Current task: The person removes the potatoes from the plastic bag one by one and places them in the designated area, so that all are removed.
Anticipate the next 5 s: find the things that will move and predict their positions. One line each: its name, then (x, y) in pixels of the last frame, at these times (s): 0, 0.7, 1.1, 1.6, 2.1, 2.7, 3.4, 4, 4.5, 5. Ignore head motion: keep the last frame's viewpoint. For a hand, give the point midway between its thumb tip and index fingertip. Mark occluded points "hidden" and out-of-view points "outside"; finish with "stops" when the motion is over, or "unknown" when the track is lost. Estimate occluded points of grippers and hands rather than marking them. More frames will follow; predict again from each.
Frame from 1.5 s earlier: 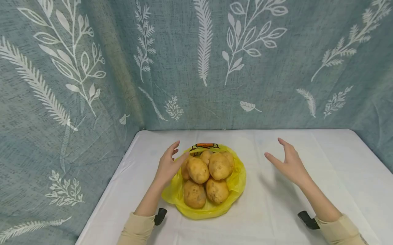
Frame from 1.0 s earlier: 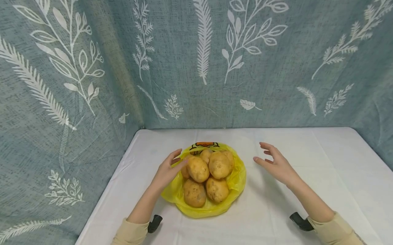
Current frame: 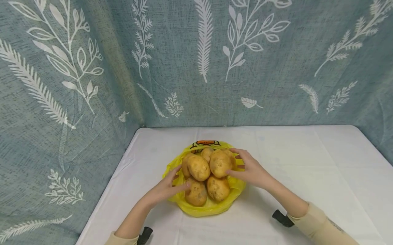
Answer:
yellow potato: (220, 164) (220, 164) (220, 164) (228, 158) (241, 154) (253, 151) (252, 155) stops
left hand: (179, 171) (180, 180) stops
right hand: (219, 159) (212, 161) (212, 162) (220, 158) (233, 153) (245, 150) (244, 153) (244, 154) (244, 154) (243, 150)

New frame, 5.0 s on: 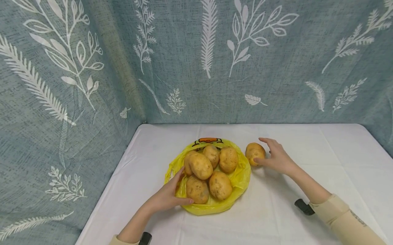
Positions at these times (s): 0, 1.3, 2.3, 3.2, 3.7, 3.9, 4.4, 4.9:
oval yellow potato: (201, 166) (201, 166) (201, 166) (203, 166) (213, 163) (217, 160) (231, 157) (249, 152)
right hand: (247, 148) (212, 155) (195, 163) (196, 164) (206, 161) (211, 159) (224, 156) (242, 152)

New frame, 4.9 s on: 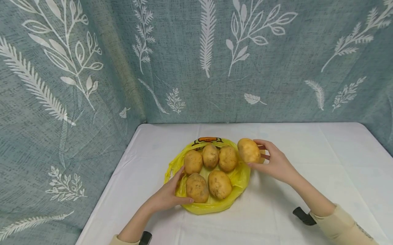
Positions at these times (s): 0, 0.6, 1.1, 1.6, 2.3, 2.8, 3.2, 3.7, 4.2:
oval yellow potato: (249, 151) (268, 148) (275, 149) (276, 152) stops
right hand: (241, 151) (260, 148) (267, 149) (267, 151) (265, 153) (265, 153) (266, 152) (262, 149) (258, 148)

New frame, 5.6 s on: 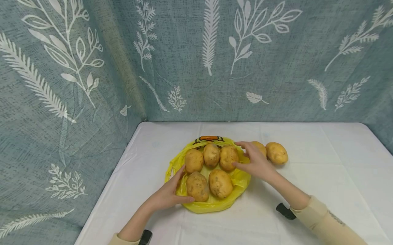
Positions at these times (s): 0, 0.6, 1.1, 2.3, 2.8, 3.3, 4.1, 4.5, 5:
round yellow potato: (229, 158) (229, 158) (229, 158) (230, 157) (234, 155) (243, 155) (259, 155) (268, 156) (283, 153)
right hand: (225, 152) (219, 155) (218, 155) (220, 155) (225, 153) (233, 154) (249, 155) (258, 155) (272, 152)

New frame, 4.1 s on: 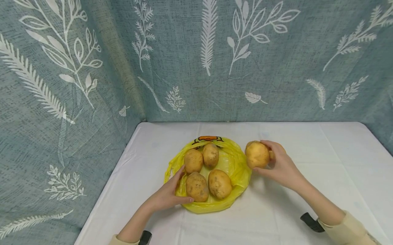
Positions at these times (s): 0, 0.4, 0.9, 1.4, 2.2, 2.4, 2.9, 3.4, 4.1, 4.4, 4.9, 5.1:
round yellow potato: (258, 155) (267, 156) (282, 153) (293, 151) (300, 153) stops
right hand: (248, 154) (257, 155) (271, 152) (284, 150) (290, 152) (289, 153) (287, 153) (285, 153) (286, 151) (286, 148) (281, 144) (277, 145)

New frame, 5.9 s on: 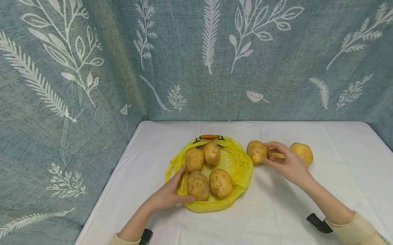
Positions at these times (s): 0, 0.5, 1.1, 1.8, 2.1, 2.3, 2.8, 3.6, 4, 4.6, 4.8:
speckled yellow potato: (221, 183) (221, 183) (221, 183) (221, 183) (221, 183) (221, 183) (221, 182) (227, 173) (239, 168) (255, 168) (260, 168)
right hand: (253, 152) (240, 158) (225, 167) (215, 176) (212, 178) (211, 179) (211, 179) (218, 170) (230, 165) (244, 164) (250, 165)

